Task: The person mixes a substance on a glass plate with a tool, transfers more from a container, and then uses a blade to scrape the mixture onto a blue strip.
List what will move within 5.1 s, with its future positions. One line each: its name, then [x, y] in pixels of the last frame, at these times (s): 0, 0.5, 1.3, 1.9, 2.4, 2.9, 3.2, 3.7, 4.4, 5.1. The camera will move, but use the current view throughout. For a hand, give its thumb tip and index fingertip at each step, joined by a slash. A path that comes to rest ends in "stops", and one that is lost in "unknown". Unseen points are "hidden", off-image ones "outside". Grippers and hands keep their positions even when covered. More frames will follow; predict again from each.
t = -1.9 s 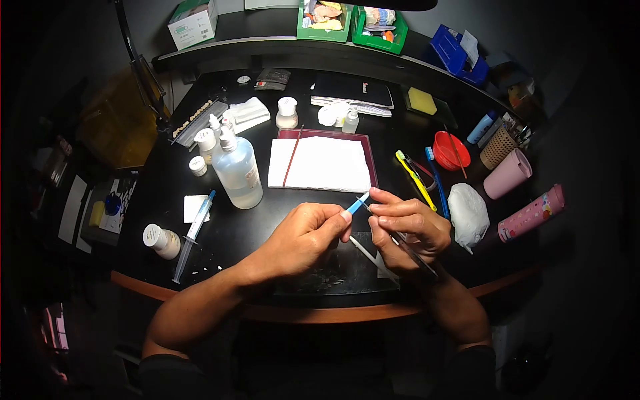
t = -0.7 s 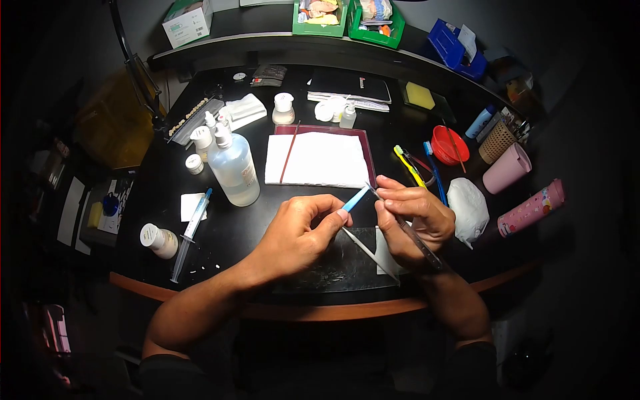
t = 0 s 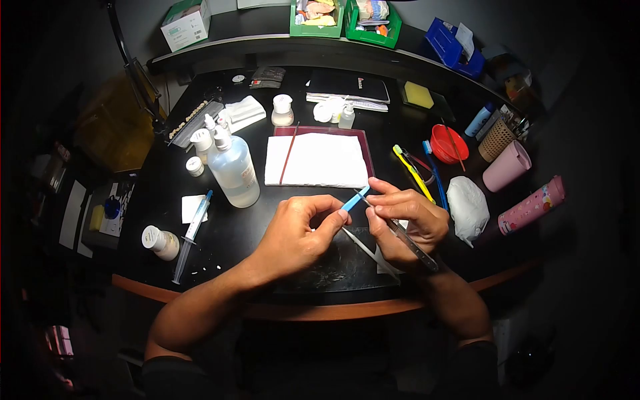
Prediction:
metal scalpel: [398, 231] [410, 222] [405, 236] [410, 233] [408, 240] [402, 240] [409, 234] [397, 240] [398, 237] [407, 232]
left hand: [346, 213]/[345, 223] [348, 214]/[346, 227] [346, 213]/[343, 245] [346, 211]/[344, 247] [348, 215]/[345, 248] [346, 214]/[343, 247] [346, 212]/[343, 246] [344, 212]/[341, 247] [343, 210]/[341, 242] [345, 208]/[345, 239]
right hand: [375, 211]/[380, 209] [385, 199]/[390, 197] [380, 214]/[387, 213] [383, 210]/[391, 210] [380, 219]/[390, 216] [376, 222]/[383, 221] [381, 214]/[389, 212] [373, 223]/[381, 220] [374, 217]/[381, 214] [381, 210]/[389, 209]

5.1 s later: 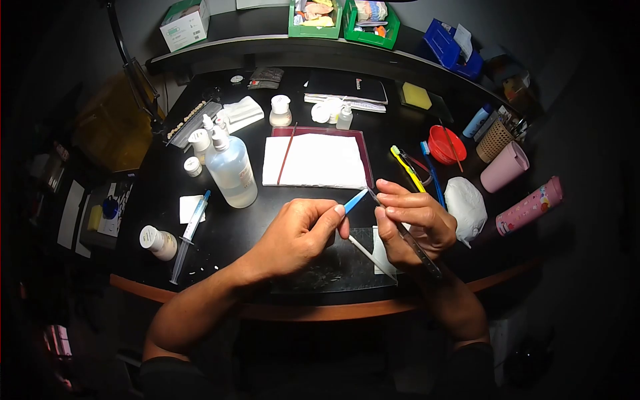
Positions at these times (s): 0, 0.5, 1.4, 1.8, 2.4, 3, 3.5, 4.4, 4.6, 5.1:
metal scalpel: [404, 232] [398, 238] [393, 240] [406, 231] [399, 238] [400, 233] [404, 231] [398, 233] [403, 226] [408, 229]
left hand: [343, 208]/[342, 239] [344, 207]/[343, 237] [349, 217]/[352, 224] [349, 216]/[350, 220] [348, 213]/[351, 225] [344, 208]/[347, 232] [345, 207]/[349, 231] [342, 205]/[346, 236] stops
right hand: [378, 210]/[387, 210] [374, 217]/[382, 216] [370, 223]/[377, 219] [382, 210]/[390, 206] [375, 219]/[383, 216] [374, 215]/[383, 210] [380, 209]/[388, 205] [374, 216]/[382, 212] [379, 207]/[387, 202] [381, 206]/[390, 205]

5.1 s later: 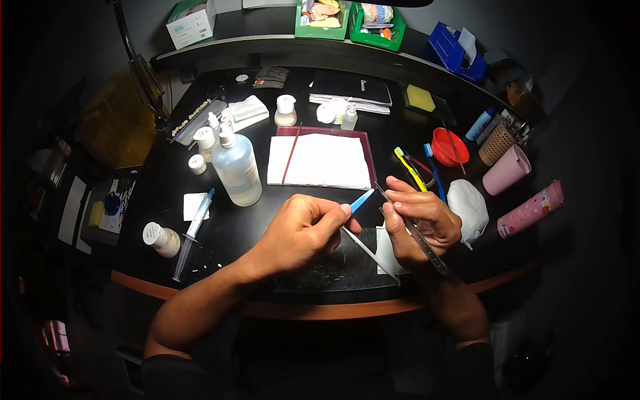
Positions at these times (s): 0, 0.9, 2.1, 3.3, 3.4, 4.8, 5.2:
left hand: [350, 208]/[352, 238] [344, 200]/[355, 215] [351, 219]/[351, 221] [350, 207]/[355, 231] [349, 208]/[354, 231] [350, 214]/[356, 218] [352, 218]/[358, 216]

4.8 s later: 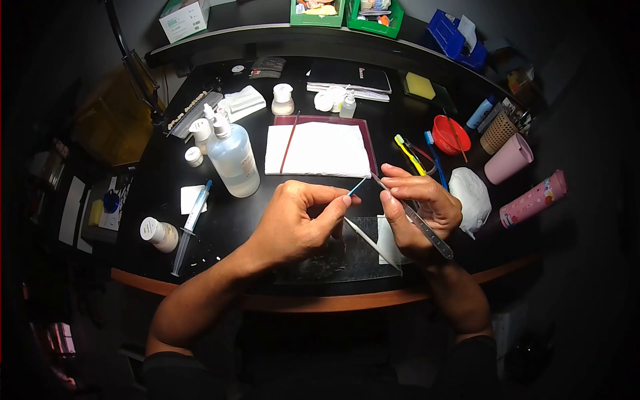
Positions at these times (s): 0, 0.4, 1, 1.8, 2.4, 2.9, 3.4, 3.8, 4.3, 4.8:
tapered blue strip: [355, 188] [355, 194] [351, 186] [327, 173] [325, 169] [313, 184] [347, 191] stops
metal scalpel: [413, 216] [406, 221] [408, 210] [386, 218] [383, 222] [395, 214] [396, 234] [402, 229] stops
left hand: [350, 203]/[356, 207] [352, 207]/[358, 204] [345, 195]/[354, 205] [328, 176]/[331, 182] [332, 173]/[327, 189] [345, 191]/[330, 196] [342, 195]/[347, 218] [346, 199]/[354, 222] [349, 203]/[350, 227] [347, 195]/[352, 219]
right hand: [386, 196]/[392, 189] [382, 202]/[387, 194] [383, 191]/[387, 185] [368, 210]/[367, 203] [364, 214]/[363, 208] [372, 192]/[377, 188] [369, 213]/[374, 205] [379, 206]/[384, 201] [374, 209]/[378, 203] [373, 209]/[380, 204]

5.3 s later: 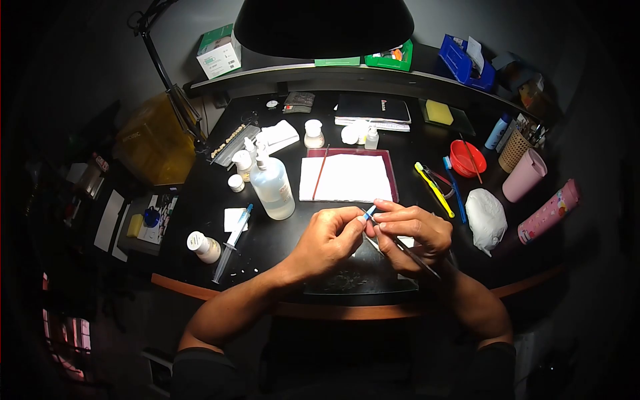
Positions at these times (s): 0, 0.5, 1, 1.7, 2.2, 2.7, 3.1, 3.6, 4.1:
metal scalpel: [401, 245] [411, 238] [409, 239] [400, 244] [405, 240] [413, 232] stops
left hand: [364, 217]/[370, 237] [363, 219]/[366, 238] [361, 215]/[365, 234] [352, 224]/[347, 183] [351, 222]/[348, 182] [350, 223]/[350, 184] [350, 224]/[351, 184] [351, 221]/[352, 187] [356, 211]/[364, 218]
right hand: [379, 230]/[383, 224] [387, 221]/[391, 214] [387, 223]/[390, 218] [379, 233]/[380, 229] [384, 227]/[384, 222] [389, 218]/[391, 214] [390, 216]/[391, 212] [392, 212]/[395, 207] [390, 217]/[393, 211]

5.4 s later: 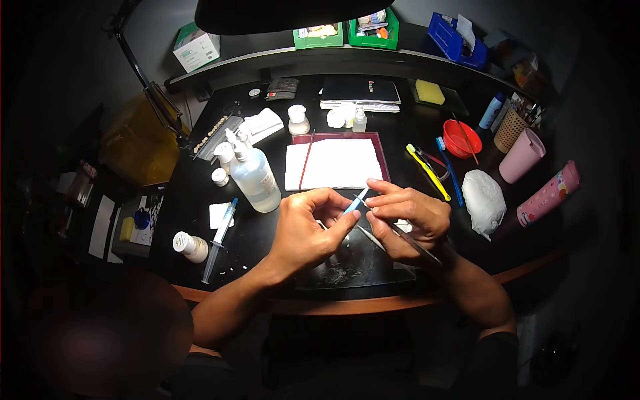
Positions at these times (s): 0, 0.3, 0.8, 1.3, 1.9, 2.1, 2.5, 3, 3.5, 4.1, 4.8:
metal scalpel: [399, 231] [407, 219] [406, 223] [407, 222] [412, 221] [399, 229] [400, 232] [402, 235] [399, 233] [405, 223] [407, 229]
right hand: [376, 216]/[377, 210] [383, 203]/[385, 200] [383, 206]/[386, 204] [383, 205]/[386, 200] [388, 205]/[389, 199] [378, 215]/[379, 210] [377, 218]/[380, 212] [377, 219]/[380, 213] [377, 216]/[379, 212] [383, 205]/[385, 200] [381, 211]/[385, 206]

